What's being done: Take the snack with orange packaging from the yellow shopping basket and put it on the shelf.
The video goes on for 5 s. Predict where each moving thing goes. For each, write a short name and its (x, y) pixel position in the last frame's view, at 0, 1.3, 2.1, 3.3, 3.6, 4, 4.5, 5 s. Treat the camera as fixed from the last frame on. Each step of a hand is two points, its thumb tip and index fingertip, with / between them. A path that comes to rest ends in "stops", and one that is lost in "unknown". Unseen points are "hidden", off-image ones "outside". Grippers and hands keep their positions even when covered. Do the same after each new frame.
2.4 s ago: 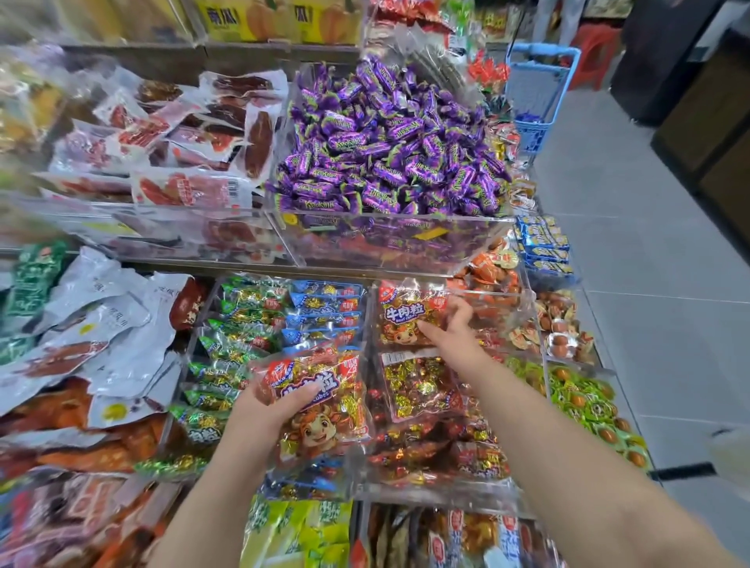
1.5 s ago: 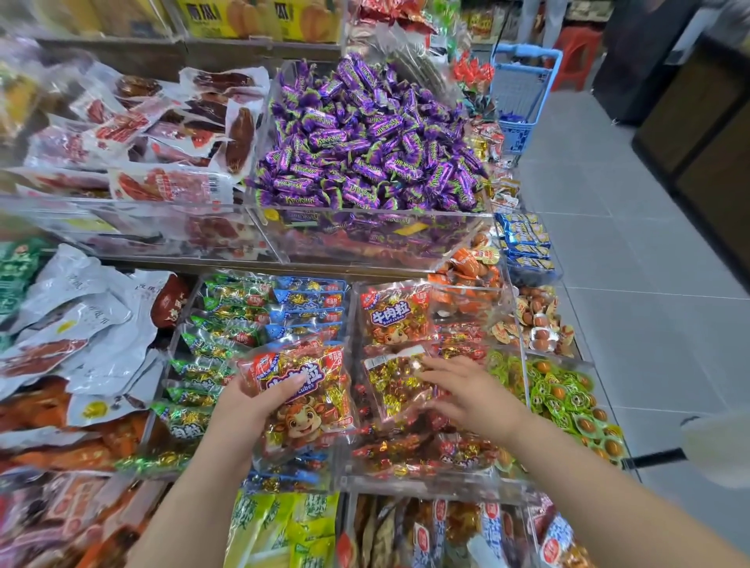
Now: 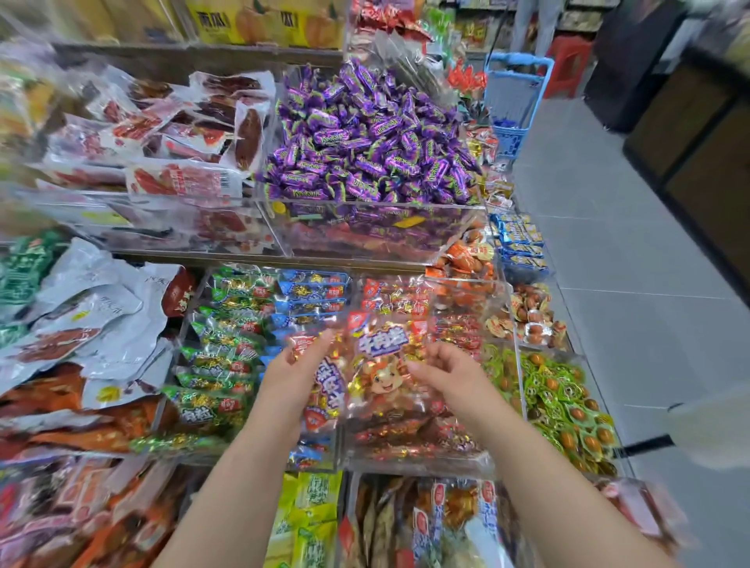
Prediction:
orange beef snack packet: (386, 363) (394, 349) (397, 351) hidden hidden hidden hidden hidden
orange beef snack packet: (319, 381) (336, 381) (381, 435) (391, 355) (397, 357) (393, 361) (393, 361) hidden
left hand: (334, 326)/(312, 337) (329, 353)/(319, 360) (398, 395)/(372, 400) (351, 367)/(320, 327) (350, 371)/(321, 326) (378, 393)/(377, 372) outside outside
right hand: (403, 364)/(414, 354) (400, 340)/(437, 322) (399, 433)/(399, 377) (389, 363)/(426, 330) (400, 367)/(450, 332) (470, 410)/(471, 395) outside outside

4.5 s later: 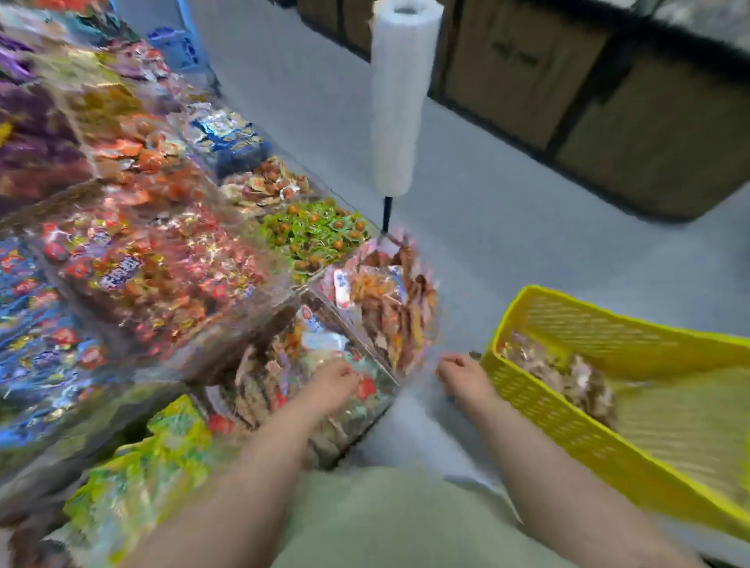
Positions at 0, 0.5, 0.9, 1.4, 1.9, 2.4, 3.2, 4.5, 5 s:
orange beef snack packet: hidden (525, 371) (525, 371) (525, 371) (525, 371) (537, 372) (504, 306) hidden hidden
orange beef snack packet: hidden (520, 343) (520, 343) (520, 343) (520, 343) (520, 343) (521, 348) (553, 353) (560, 353)
orange beef snack packet: hidden hidden hidden (608, 407) (608, 407) (608, 407) (608, 407) (615, 395) (647, 390)
left hand: (356, 378)/(359, 388) (466, 462)/(469, 473) (516, 421)/(517, 428) (521, 311)/(524, 314) (508, 312)/(507, 318) (511, 313)/(507, 319) (513, 293)/(499, 297) (561, 349)/(547, 342) (570, 345)/(552, 339)
right hand: (438, 368)/(431, 369) outside (679, 498)/(684, 503) (640, 389)/(628, 398) (538, 362)/(538, 376) (541, 370)/(542, 377) (522, 343)/(527, 356) (591, 395)/(613, 407) (644, 398)/(644, 397)

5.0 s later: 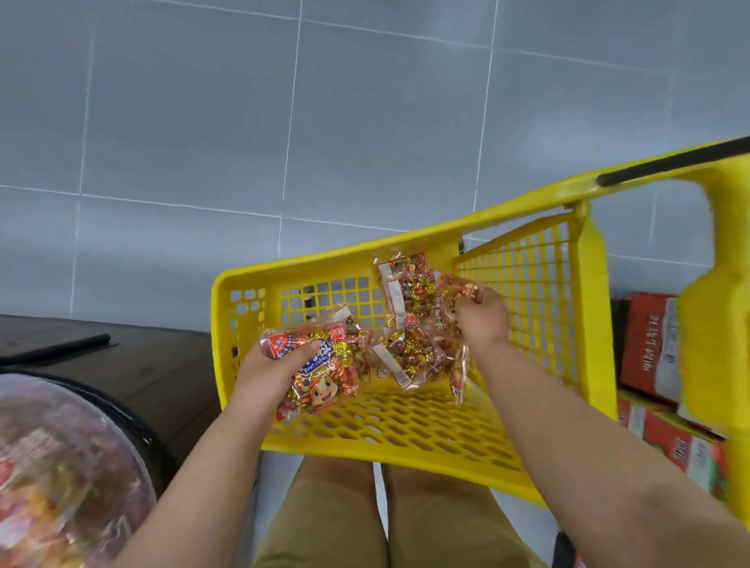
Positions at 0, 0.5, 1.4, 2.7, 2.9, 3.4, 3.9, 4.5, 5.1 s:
orange beef snack packet: (313, 369) (175, 482) outside hidden hidden outside outside outside hidden
orange beef snack packet: (458, 301) (328, 411) hidden hidden hidden hidden hidden hidden hidden
left hand: (322, 342)/(303, 333) (188, 429)/(161, 419) unknown
right hand: (464, 298)/(465, 290) (346, 347)/(362, 305) outside outside unknown

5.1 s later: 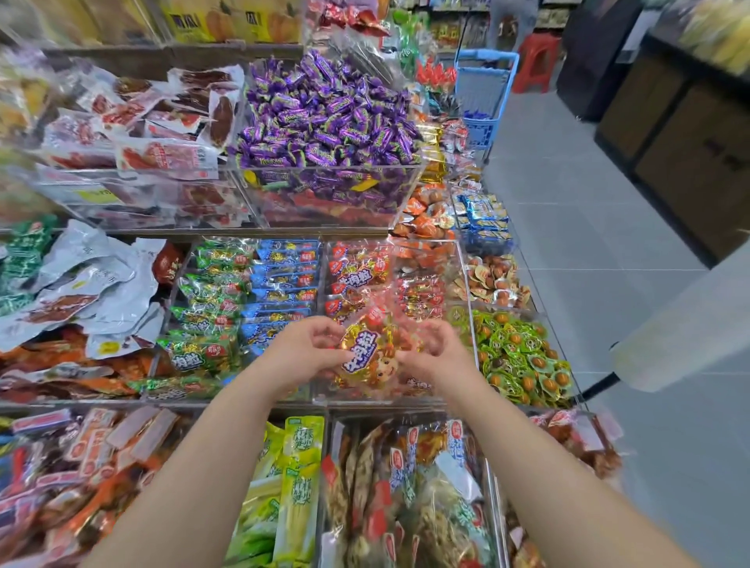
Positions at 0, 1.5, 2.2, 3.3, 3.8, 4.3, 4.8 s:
orange beef snack packet: (370, 349) (362, 363) (379, 353) (367, 360) (367, 360) hidden hidden
left hand: (356, 355)/(349, 336) (352, 347)/(343, 337) (376, 375)/(378, 292) (382, 386)/(389, 302) (448, 536)/(454, 551) outside outside
right hand: (393, 355)/(411, 325) (378, 328)/(385, 333) (363, 380)/(392, 313) (404, 363)/(416, 332) outside outside outside

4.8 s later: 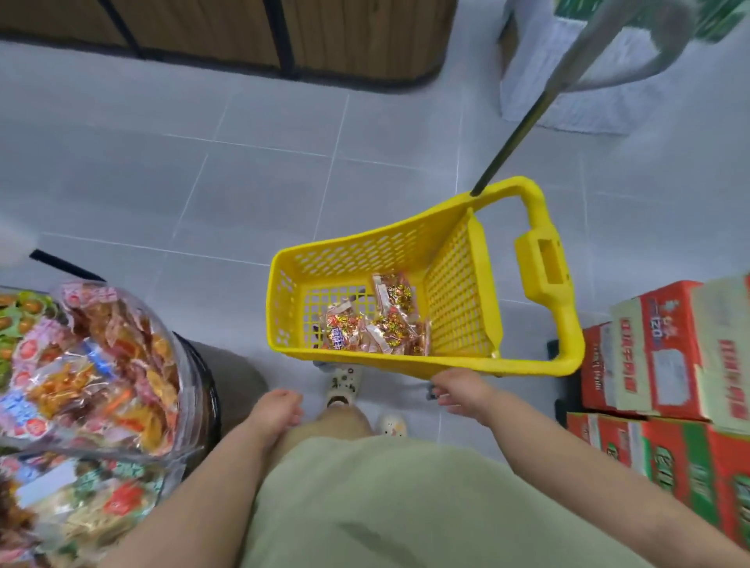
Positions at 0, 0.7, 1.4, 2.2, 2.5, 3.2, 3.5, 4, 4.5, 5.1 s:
orange beef snack packet: (343, 334) (343, 334) (340, 330) (317, 292) (295, 297) (329, 295) (333, 280) (324, 284) (313, 291) (242, 270)
orange beef snack packet: (341, 313) (341, 313) (341, 313) (340, 317) (339, 318) (353, 263) (355, 281) (342, 298) (332, 307) (278, 282)
orange beef snack packet: (396, 296) (396, 296) (396, 296) (396, 296) (396, 296) (396, 296) (396, 296) (398, 296) (393, 294) (308, 257)
left hand: (297, 399)/(300, 406) (284, 274)/(268, 276) (281, 281)/(280, 291) (315, 302)/(316, 300) (297, 307)/(292, 307) (326, 297)/(326, 299) (338, 270)/(351, 287) (342, 297)/(327, 290) (331, 308)/(321, 297) (278, 284)/(267, 277)
right hand: (435, 384)/(432, 390) (383, 311)/(380, 316) (343, 333)/(345, 319) (341, 293)/(344, 299) (335, 317)/(356, 307) (361, 276)/(361, 256) (358, 295)/(353, 291) (398, 297)/(416, 288) (390, 295)/(401, 293) (334, 271)/(311, 255)

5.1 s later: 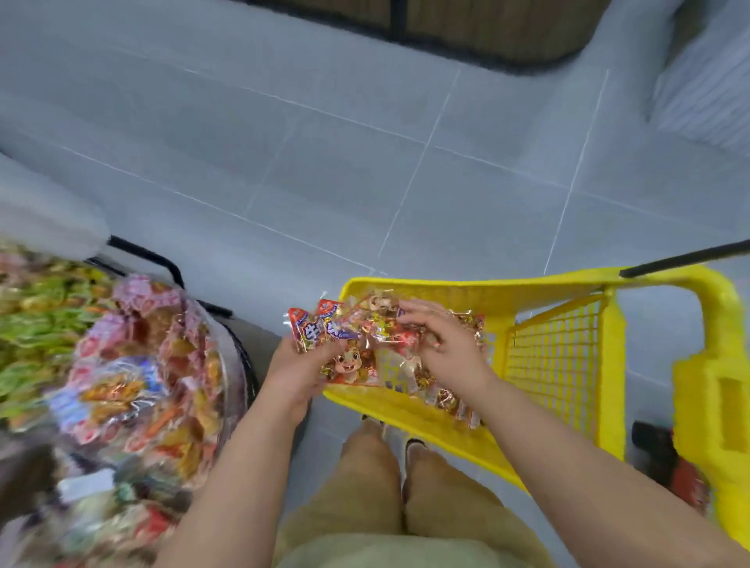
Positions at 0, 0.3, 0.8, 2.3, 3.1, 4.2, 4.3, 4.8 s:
orange beef snack packet: (309, 334) (184, 386) outside outside outside outside outside outside
orange beef snack packet: (348, 348) (242, 387) outside outside outside outside outside outside
orange beef snack packet: (389, 321) (248, 351) outside outside outside stops
left hand: (347, 348)/(336, 333) (233, 389)/(207, 371) outside outside outside outside outside outside
right hand: (417, 346)/(394, 322) (277, 333)/(273, 323) (42, 477)/(89, 392) outside outside outside outside outside

